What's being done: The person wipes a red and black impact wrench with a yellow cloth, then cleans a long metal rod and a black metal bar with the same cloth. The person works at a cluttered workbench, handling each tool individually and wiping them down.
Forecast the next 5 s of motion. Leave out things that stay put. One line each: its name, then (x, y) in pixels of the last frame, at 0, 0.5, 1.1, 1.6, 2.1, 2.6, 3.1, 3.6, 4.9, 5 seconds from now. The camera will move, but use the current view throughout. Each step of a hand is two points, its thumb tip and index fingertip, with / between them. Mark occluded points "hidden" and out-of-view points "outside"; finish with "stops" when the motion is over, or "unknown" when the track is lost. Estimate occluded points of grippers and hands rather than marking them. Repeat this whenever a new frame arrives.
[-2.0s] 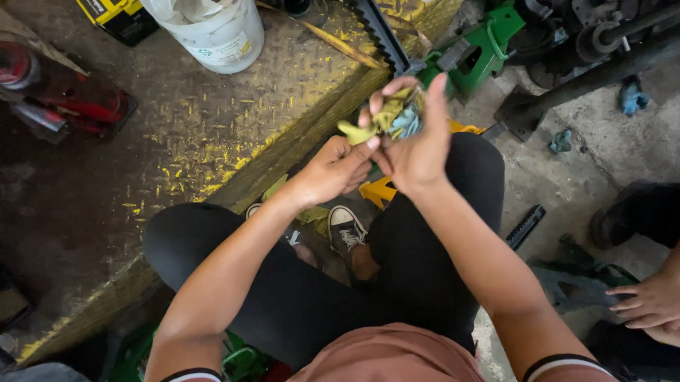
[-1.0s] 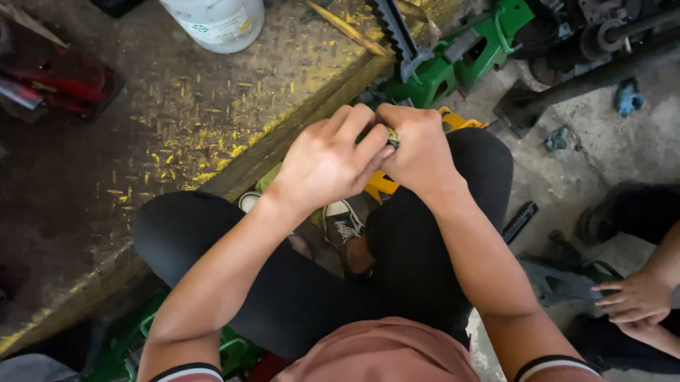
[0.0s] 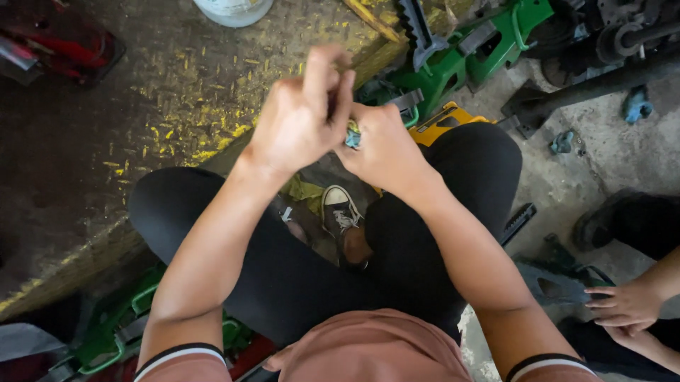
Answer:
yellow and blue cloth: (353, 136) (360, 139) (347, 128) (343, 159) (335, 153) (418, 107) (404, 103) (401, 128) (294, 49) (291, 26)
thin metal rod: hidden (313, 108) (298, 106) (286, 104) (288, 114) (361, 103) (358, 97) (341, 124) hidden hidden
left hand: (343, 76)/(338, 57) (240, 24)/outside (330, 57)/(324, 49) outside outside (328, 59)/(327, 75) (327, 55)/(325, 80) (302, 62)/(307, 99) (242, 78)/(240, 90) (215, 49)/(209, 51)
right hand: (331, 137)/(335, 123) (331, 140)/(353, 143) (347, 104)/(338, 100) (330, 137)/(336, 160) (317, 159)/(320, 159) (400, 109)/(418, 81) (412, 79)/(407, 87) (394, 112)/(392, 103) (286, 14)/(287, 53) outside/(286, 41)

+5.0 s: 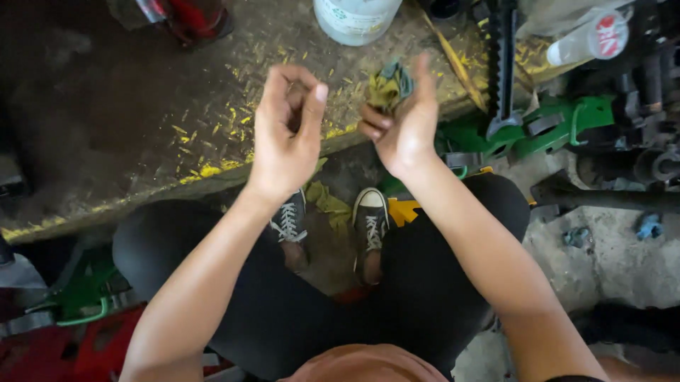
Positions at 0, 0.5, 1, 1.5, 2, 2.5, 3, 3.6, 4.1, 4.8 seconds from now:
yellow and blue cloth: (390, 86) (425, 81) (444, 42) (409, 44) (378, 105) (368, 110) (372, 109) (346, 126) (308, 133) (323, 129)
thin metal rod: hidden (422, 68) (407, 79) (410, 46) (402, 35) outside outside outside stops
black toothed metal bar: (503, 58) (503, 58) (503, 58) (503, 58) (503, 58) (503, 58) (503, 58) (503, 58) (507, 84) (529, 130)
left hand: (321, 88)/(315, 87) (390, 107)/(386, 109) (391, 93)/(391, 101) (380, 82)/(379, 92) (376, 71)/(378, 71) outside outside (508, 140)/(553, 116) (495, 125)/(514, 114) (490, 147)/(532, 114)
right hand: (418, 60)/(380, 96) (413, 58)/(406, 67) (427, 50)/(458, 20) (410, 65)/(417, 42) (369, 113)/(368, 86) (368, 122)/(371, 97) (374, 121)/(375, 97) (353, 136)/(354, 112) (316, 155)/(311, 115) (331, 139)/(333, 122)

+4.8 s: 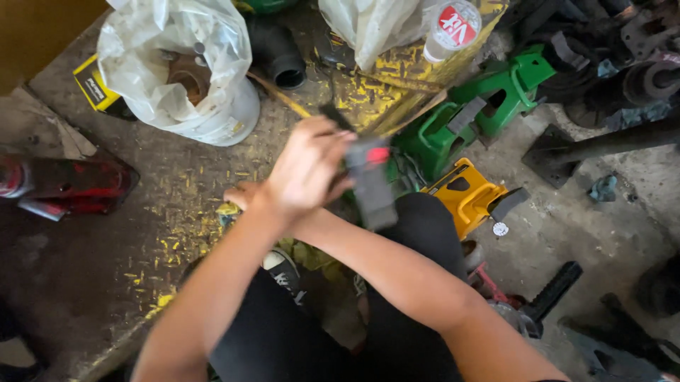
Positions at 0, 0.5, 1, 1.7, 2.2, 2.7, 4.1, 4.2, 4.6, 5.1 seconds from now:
yellow and blue cloth: (228, 213) (264, 141) (150, 145) (151, 164) (138, 86) (190, 121) (320, 177) (320, 201) (320, 193) (318, 252)
black toothed metal bar: (356, 159) (215, 183) (203, 199) (207, 186) (240, 160) (245, 164) (191, 159) (204, 161) (220, 173) (231, 181)
left hand: (346, 180)/(351, 143) (100, 160)/(167, 144) (131, 162)/(184, 142) (121, 143)/(188, 127) (151, 99)/(213, 72) (156, 103)/(213, 69) (87, 149)/(168, 132) (97, 145)/(172, 138) (115, 154)/(171, 110) (124, 112)/(187, 116)
right hand: (238, 219)/(238, 201) (265, 147)/(276, 135) (177, 154)/(156, 149) (166, 165)/(144, 153) (158, 110)/(133, 94) (212, 127)/(189, 110) (347, 158)/(339, 154) (350, 156)/(326, 163) (320, 213)/(333, 174) (300, 264)/(322, 225)

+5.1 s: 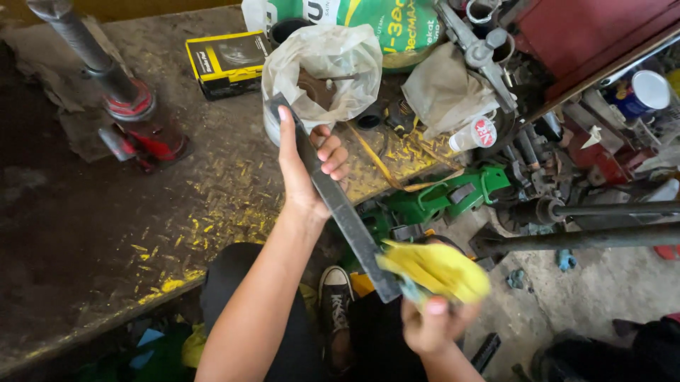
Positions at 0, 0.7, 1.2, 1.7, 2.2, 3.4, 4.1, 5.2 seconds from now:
yellow and blue cloth: (433, 272) (349, 244) (363, 233) (347, 215) (365, 225) (397, 105) (351, 160) (385, 150)
black toothed metal bar: (335, 198) (333, 185) (346, 177) (338, 172) (342, 176) (352, 175) (343, 185) (356, 157)
left hand: (275, 110)/(321, 134) (314, 128)/(347, 124) (368, 159)/(371, 160) (369, 152)/(368, 147) (366, 153)/(369, 144) (388, 160)/(382, 160) (357, 144)/(353, 143) (383, 147)/(365, 135)
right hand: (418, 279)/(435, 252) (362, 249)/(362, 234) (375, 226)/(368, 196) (352, 207)/(368, 171) (366, 210)/(375, 173) (416, 54)/(401, 71) (329, 171)/(339, 149) (391, 159)/(392, 148)

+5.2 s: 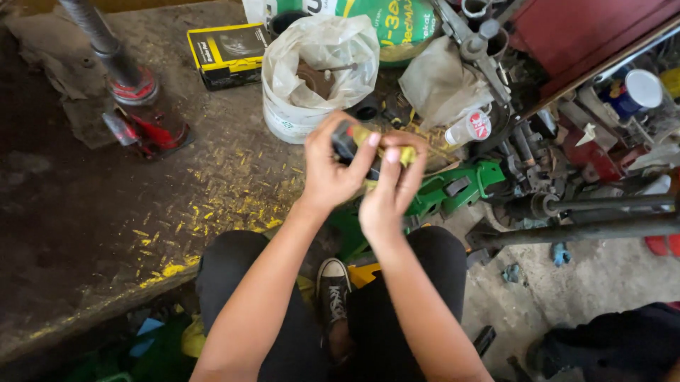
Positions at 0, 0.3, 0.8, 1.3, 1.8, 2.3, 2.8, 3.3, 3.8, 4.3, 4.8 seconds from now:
yellow and blue cloth: (385, 146) (369, 160) (350, 175) (347, 172) (328, 192) (327, 196) (325, 195) (336, 187) (332, 204) (372, 154) (383, 185)
black toothed metal bar: (356, 154) (360, 155) (342, 146) (333, 150) (290, 147) (294, 147) (313, 147) (319, 135) (328, 143) (356, 173) (374, 213)
left hand: (382, 144)/(365, 132) (378, 145)/(362, 139) (360, 132)/(362, 120) (346, 129)/(355, 130) (262, 111)/(281, 107) (266, 108)/(274, 102) (273, 122)/(306, 101) (292, 118)/(320, 102) (309, 125)/(337, 109) (339, 171)/(363, 149) (354, 243)/(379, 173)
right hand: (390, 156)/(392, 145) (366, 184)/(382, 151) (344, 188)/(341, 181) (347, 183)/(344, 180) (322, 194)/(327, 178) (329, 205)/(326, 190) (328, 204)/(326, 195) (325, 186)/(328, 170) (326, 202)/(331, 192) (385, 165)/(393, 148) (401, 183)/(395, 185)

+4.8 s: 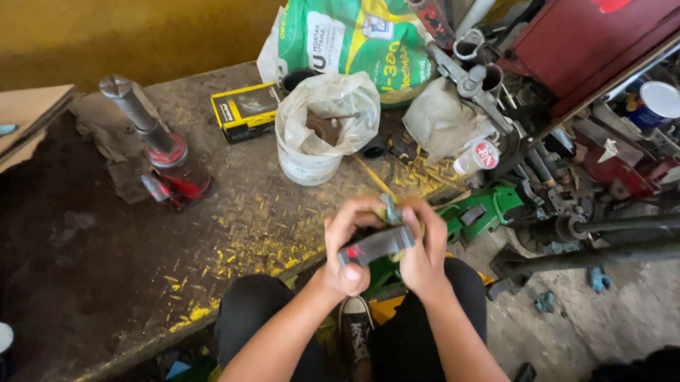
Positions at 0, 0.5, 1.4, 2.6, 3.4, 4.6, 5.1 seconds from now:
yellow and blue cloth: (391, 214) (402, 222) (348, 226) (312, 205) (307, 218) (305, 228) (301, 224)
black toothed metal bar: (376, 242) (374, 239) (368, 235) (331, 234) (283, 255) (299, 260) (297, 262)
left hand: (356, 269)/(381, 204) (375, 257)/(378, 198) (371, 223)/(357, 195) (316, 213)/(307, 213) (260, 249)/(282, 223) (293, 246)/(292, 218) (303, 244)/(304, 235)
right hand: (407, 211)/(403, 214) (426, 204)/(407, 203) (361, 212)/(339, 209) (333, 207)/(328, 212) (310, 218)/(308, 208) (329, 242)/(308, 227) (325, 229)/(310, 218)

